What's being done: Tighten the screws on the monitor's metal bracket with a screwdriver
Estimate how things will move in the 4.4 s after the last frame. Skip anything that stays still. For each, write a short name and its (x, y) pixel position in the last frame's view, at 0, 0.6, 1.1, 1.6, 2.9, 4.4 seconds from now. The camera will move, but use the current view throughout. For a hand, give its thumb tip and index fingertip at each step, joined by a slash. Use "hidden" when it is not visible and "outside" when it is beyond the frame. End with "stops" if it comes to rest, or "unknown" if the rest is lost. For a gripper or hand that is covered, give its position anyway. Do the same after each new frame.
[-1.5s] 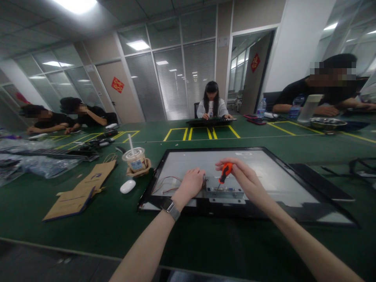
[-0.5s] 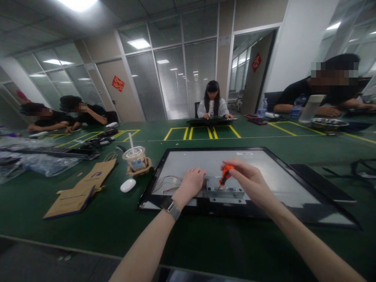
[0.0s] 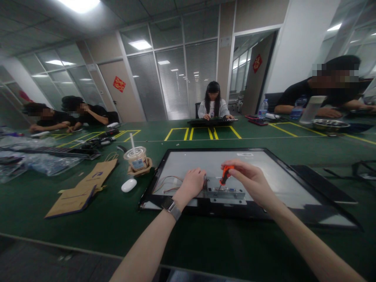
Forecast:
right hand: (229, 169)/(224, 167) (229, 170)/(222, 157) (230, 170)/(221, 161) (233, 168)/(222, 159) (233, 167)/(224, 159) (235, 164)/(227, 164)

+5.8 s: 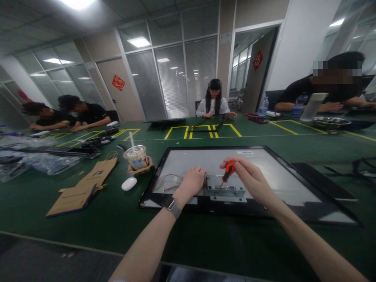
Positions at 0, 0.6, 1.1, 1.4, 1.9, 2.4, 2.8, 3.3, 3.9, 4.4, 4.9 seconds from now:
right hand: (234, 163)/(224, 162) (226, 170)/(224, 163) (227, 168)/(225, 161) (232, 168)/(222, 158) (230, 168)/(222, 157) (229, 167)/(224, 162) (229, 166)/(224, 161) (234, 164)/(224, 159) (232, 165)/(223, 160) (234, 162)/(225, 157) (235, 162)/(225, 161)

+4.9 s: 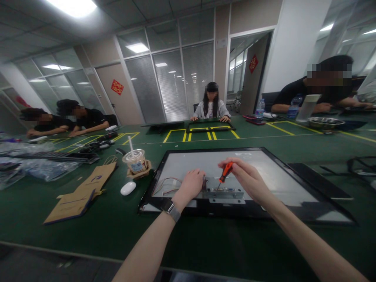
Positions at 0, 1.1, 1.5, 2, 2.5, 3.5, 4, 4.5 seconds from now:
right hand: (232, 164)/(223, 163) (233, 165)/(223, 160) (226, 170)/(224, 163) (227, 171)/(224, 168) (229, 168)/(225, 168) stops

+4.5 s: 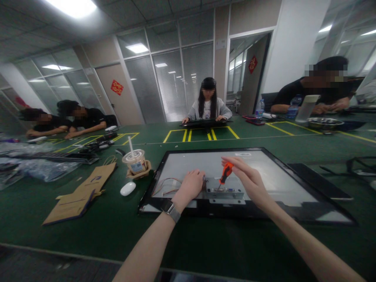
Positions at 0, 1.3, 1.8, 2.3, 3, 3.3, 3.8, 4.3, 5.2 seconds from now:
right hand: (231, 167)/(221, 160) (229, 168)/(222, 160) (227, 169)/(223, 164) (231, 166)/(223, 165) (225, 170)/(223, 166) (229, 167)/(222, 162) (227, 170)/(225, 168) (230, 168)/(224, 168) (228, 167)/(221, 165)

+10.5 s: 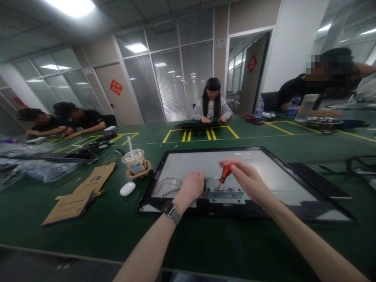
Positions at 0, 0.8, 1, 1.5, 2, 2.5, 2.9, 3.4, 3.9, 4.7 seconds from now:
right hand: (230, 166)/(223, 166) (230, 166)/(223, 158) (231, 166)/(222, 158) (224, 172)/(222, 167) (226, 172)/(220, 160) (224, 174)/(222, 164) (228, 171)/(221, 160) (230, 168)/(222, 160) (228, 170)/(219, 161) (232, 164)/(224, 158)

